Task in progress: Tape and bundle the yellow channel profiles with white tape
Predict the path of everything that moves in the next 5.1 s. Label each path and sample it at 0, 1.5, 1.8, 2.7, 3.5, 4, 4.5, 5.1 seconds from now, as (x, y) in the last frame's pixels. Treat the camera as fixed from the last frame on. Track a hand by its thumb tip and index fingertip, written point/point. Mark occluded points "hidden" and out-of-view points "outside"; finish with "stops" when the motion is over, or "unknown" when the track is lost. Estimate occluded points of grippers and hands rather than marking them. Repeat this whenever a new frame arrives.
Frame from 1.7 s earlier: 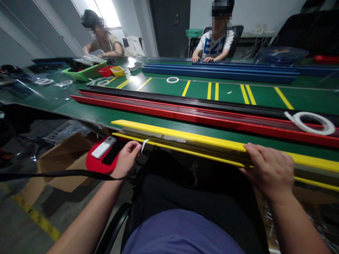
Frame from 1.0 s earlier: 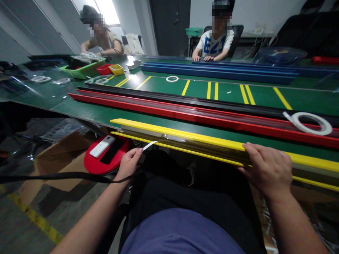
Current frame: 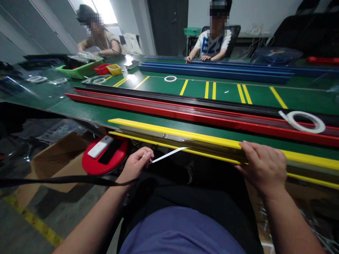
yellow channel profile: (244, 154) (251, 150) (252, 149) (252, 150) (257, 152) stops
white tape backing strip: (167, 155) (187, 133) (187, 131) (189, 133) (216, 146) (220, 153) (224, 157) (231, 158)
left hand: (152, 153)/(152, 159) (184, 129)/(182, 131) (185, 128)/(181, 131) (189, 135)/(182, 131) (183, 142)/(185, 128) stops
right hand: (235, 157)/(242, 144) (232, 155)/(236, 136) (227, 153)/(232, 135) (196, 133)/(195, 132) (220, 158)/(219, 161) (216, 172)/(216, 175) (211, 176)/(205, 171) (214, 175)/(209, 172)

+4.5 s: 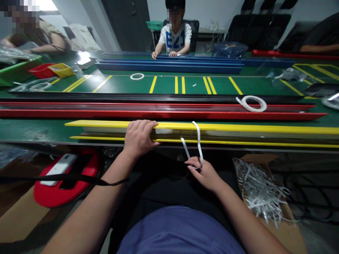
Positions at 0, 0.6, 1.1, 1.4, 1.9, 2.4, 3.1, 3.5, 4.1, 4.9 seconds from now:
white tape backing strip: (199, 147) (207, 147) (216, 148) (233, 152) (244, 155) (254, 158) (256, 160) (242, 152) (247, 154) (257, 157)
right hand: (190, 168)/(185, 164) (194, 166)/(189, 164) (199, 164)/(196, 165) (209, 160)/(206, 161) (222, 160)/(218, 161) (234, 161)/(232, 161) (238, 160)/(236, 161) (241, 164)/(238, 165) (238, 169)/(240, 172) (238, 178)/(242, 179)

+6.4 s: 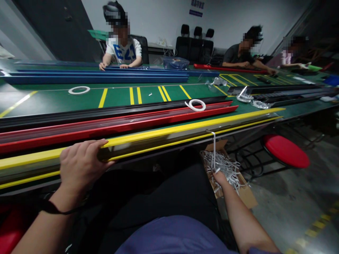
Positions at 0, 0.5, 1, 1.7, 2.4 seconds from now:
white tape backing strip: (215, 150) (217, 144) (219, 137) (214, 137) (216, 138)

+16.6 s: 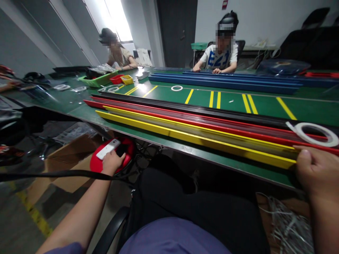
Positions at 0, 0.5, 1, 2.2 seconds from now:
dark smartphone with pink edge: (120, 150) (129, 155) (163, 162) hidden
left hand: (126, 153)/(116, 153) (133, 149)/(135, 155) (164, 155)/(166, 156) unknown

